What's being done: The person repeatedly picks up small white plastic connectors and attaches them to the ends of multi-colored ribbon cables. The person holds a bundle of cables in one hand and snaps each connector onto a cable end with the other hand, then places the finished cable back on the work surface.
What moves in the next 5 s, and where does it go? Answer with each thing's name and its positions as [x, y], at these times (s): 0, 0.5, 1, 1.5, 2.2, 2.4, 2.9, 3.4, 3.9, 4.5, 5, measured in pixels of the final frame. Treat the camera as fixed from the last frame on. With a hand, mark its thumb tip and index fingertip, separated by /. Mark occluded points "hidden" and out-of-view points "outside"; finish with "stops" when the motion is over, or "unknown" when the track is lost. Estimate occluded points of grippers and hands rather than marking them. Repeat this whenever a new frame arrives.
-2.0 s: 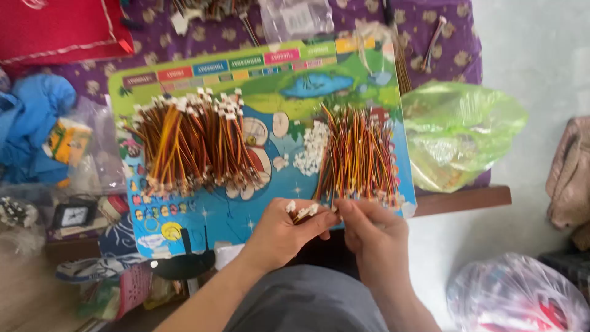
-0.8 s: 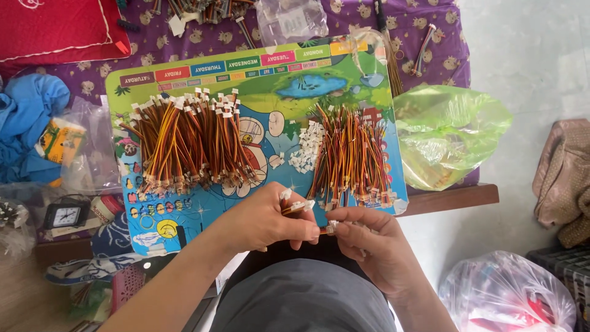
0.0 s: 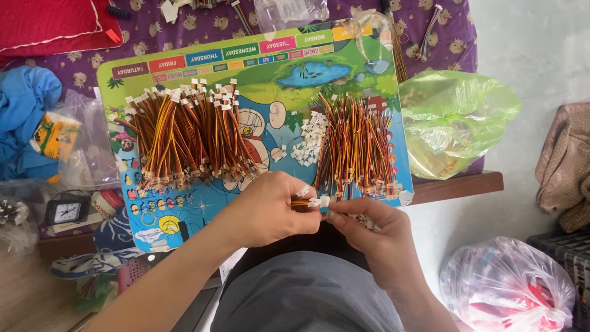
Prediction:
bundle of ribbon cables with white connectors: [305, 200] [301, 195] [296, 193] [304, 201] [304, 202] [304, 201] [298, 188] [293, 209] [298, 204] [276, 169] [312, 200]
handful of small white connectors: [364, 221] [357, 220] [357, 214] [352, 219] [349, 223] [353, 217] hidden hidden hidden hidden hidden
multi-colored ribbon cable: hidden hidden hidden hidden hidden hidden [336, 181] [328, 199] [335, 200] [316, 204] [311, 240]
left hand: [311, 221]/[294, 221] [310, 215]/[301, 218] [321, 211]/[298, 212] [308, 213]/[287, 216] [312, 214]/[284, 216] [321, 209]/[296, 217] [304, 193]/[299, 200] [326, 218]/[318, 223] [334, 212]/[334, 221] [317, 158]/[322, 160] [350, 207]/[344, 223]
right hand: [335, 220]/[332, 209] [332, 217]/[330, 210] [335, 211]/[331, 201] [325, 217]/[325, 212] [323, 218]/[320, 212] [329, 213]/[326, 206] [338, 203]/[330, 211] [316, 228]/[319, 240] [338, 223]/[330, 239] [317, 252]/[301, 249] [357, 185]/[342, 189]

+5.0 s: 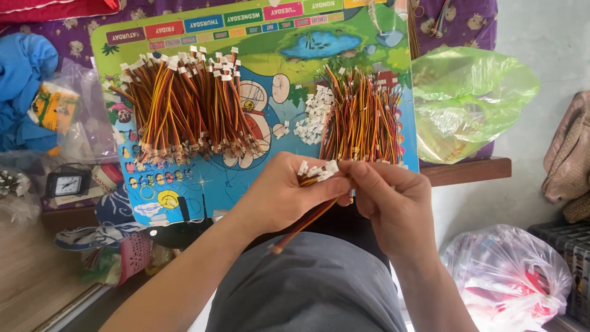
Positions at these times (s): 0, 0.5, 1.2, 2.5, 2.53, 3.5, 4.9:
bundle of ribbon cables with white connectors: [312, 176] [303, 174] [309, 179] [322, 180] [322, 180] [319, 183] [292, 155]
handful of small white connectors: hidden [375, 210] [374, 222] [371, 202] [370, 202] [362, 202] [382, 210]
multi-colored ribbon cable: [309, 219] [336, 178] [322, 203] [332, 194] [332, 193] [332, 196] hidden
left hand: [352, 185]/[345, 201] [331, 185]/[327, 201] [329, 207]/[327, 216] [332, 203]/[313, 211] [332, 200]/[313, 209] [327, 197]/[315, 213] [310, 153]/[308, 164]
right hand: [360, 163]/[344, 167] [364, 194]/[338, 161] [356, 191]/[340, 182] [340, 204]/[340, 196] [340, 203]/[341, 195] [336, 197]/[335, 189] [373, 179]/[366, 173]

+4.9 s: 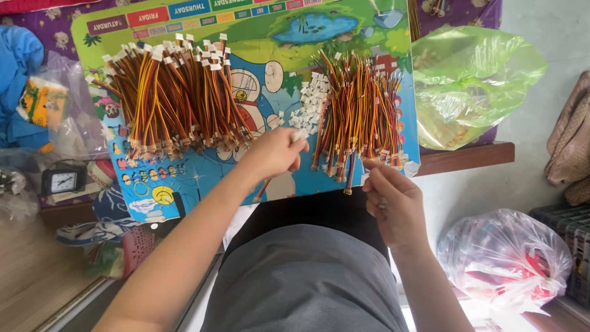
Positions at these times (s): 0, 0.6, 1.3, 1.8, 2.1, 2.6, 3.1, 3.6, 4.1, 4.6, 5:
bundle of ribbon cables with white connectors: [288, 148] [292, 152] [298, 152] [298, 168] [302, 177] [270, 169] [290, 188] [294, 191] [299, 190] [301, 183] [305, 188]
handful of small white connectors: [381, 203] hidden hidden [369, 200] [380, 213] [372, 202] [361, 219] [365, 206] [368, 203] [368, 203] [361, 205]
multi-colored ribbon cable: hidden [325, 157] [308, 195] [333, 172] [323, 199] [287, 195] [308, 207] [313, 212] [324, 207] [323, 204] [321, 202]
left hand: [306, 145]/[304, 156] [322, 151]/[315, 161] [342, 160]/[341, 162] [334, 176]/[326, 193] [338, 200]/[329, 210] [315, 184]/[315, 189] [324, 211]/[318, 219] [323, 219]/[317, 228] [321, 218]/[313, 227] [324, 214]/[308, 223] [319, 209]/[303, 221]
right hand: [371, 171]/[364, 164] [327, 178]/[319, 186] [357, 159]/[345, 166] [365, 184]/[334, 150] [363, 177]/[351, 165] [358, 178]/[347, 166] [331, 197]/[322, 184] [338, 207]/[330, 188] [341, 209]/[335, 191] [334, 207]/[333, 194] [327, 207]/[328, 196]

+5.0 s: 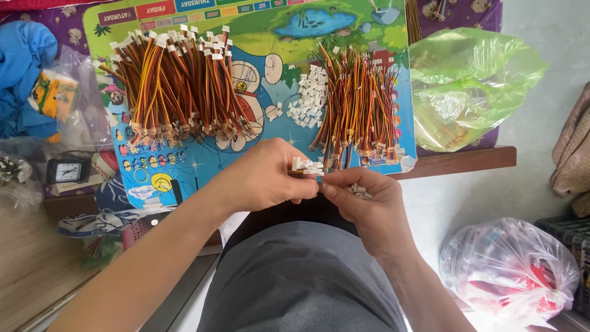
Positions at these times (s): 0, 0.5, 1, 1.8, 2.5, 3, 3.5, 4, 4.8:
bundle of ribbon cables with white connectors: [304, 170] [304, 169] [308, 166] [316, 148] [312, 140] [308, 157] [302, 158] [299, 157] [310, 156]
handful of small white connectors: [360, 191] [361, 188] [353, 189] hidden hidden hidden [364, 186] [366, 193] [379, 187]
multi-colored ribbon cable: hidden hidden hidden hidden [306, 187] [342, 163] [333, 174] [317, 181] [329, 184]
left hand: [317, 191]/[301, 201] [313, 181]/[300, 192] [311, 175]/[293, 187] [339, 157]/[327, 166] [361, 150]/[348, 169] [343, 171]/[332, 189] [335, 182]/[322, 196] [331, 188]/[319, 199] [328, 193]/[324, 199]
right hand: [325, 192]/[326, 182] [331, 186]/[331, 175] [323, 184]/[324, 176] [363, 152]/[362, 155] [371, 139]/[357, 138] [370, 148]/[344, 154] [359, 152]/[346, 157] [353, 171]/[340, 162] [348, 184]/[337, 171]

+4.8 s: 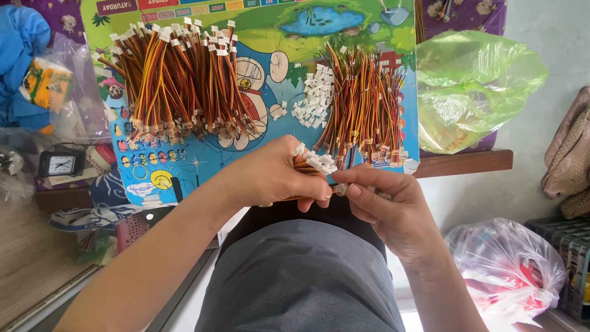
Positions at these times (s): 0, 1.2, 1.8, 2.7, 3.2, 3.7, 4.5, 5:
bundle of ribbon cables with white connectors: [312, 163] [323, 166] [317, 172] [309, 174] [304, 160] [330, 177] [328, 173] [322, 170]
handful of small white connectors: [380, 195] [371, 189] [363, 188] hidden hidden hidden hidden hidden
multi-colored ribbon cable: hidden hidden hidden [355, 160] [352, 156] [363, 171] [321, 216] [359, 180]
left hand: [330, 201]/[325, 207] [325, 180]/[308, 190] [326, 187]/[313, 202] [309, 187]/[316, 189] [330, 169]/[312, 180] [362, 195]/[350, 205] [365, 186]/[356, 196] [362, 183]/[357, 190]
right hand: [349, 191]/[338, 177] [339, 185]/[340, 181] [338, 183]/[338, 174] [357, 180]/[351, 178] [342, 185]/[349, 188] [358, 202]/[354, 212] [374, 170]/[359, 164] [370, 172]/[359, 169]

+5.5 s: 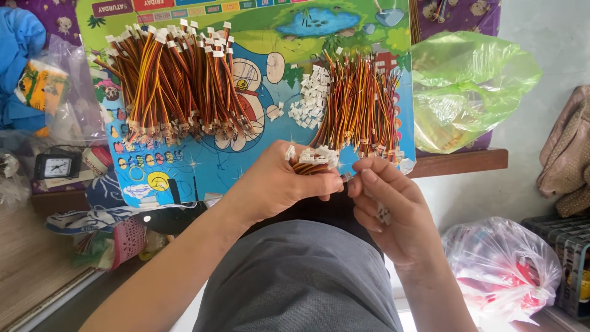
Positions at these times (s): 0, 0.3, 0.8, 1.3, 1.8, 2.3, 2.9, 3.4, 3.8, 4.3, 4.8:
bundle of ribbon cables with white connectors: [311, 162] [310, 162] [319, 170] [322, 165] [328, 169] [320, 169] [298, 185] [296, 190] [284, 164] [308, 165] [316, 170]
handful of small white connectors: [383, 215] [387, 212] [387, 200] [389, 197] [375, 197] [366, 197] hidden hidden hidden hidden hidden
multi-colored ribbon cable: [343, 180] [342, 181] [344, 197] [340, 196] [337, 184] [331, 184] [335, 177] [334, 182] hidden hidden hidden
left hand: [340, 188]/[333, 190] [340, 190]/[330, 194] [339, 207]/[333, 207] [333, 205]/[329, 205] [331, 188]/[315, 195] [323, 181]/[307, 192] [310, 172]/[326, 180] [322, 180]/[322, 183] [279, 165]/[305, 156] [319, 176]/[313, 175] [353, 182]/[343, 185]
right hand: [367, 177]/[353, 163] [370, 187]/[352, 165] [361, 204]/[352, 185] [357, 203]/[355, 188] [344, 194]/[348, 183] [337, 190]/[340, 181] [351, 181]/[347, 172] [343, 188]/[336, 177] [365, 146]/[367, 150] [329, 175]/[335, 174] [341, 195]/[335, 202]

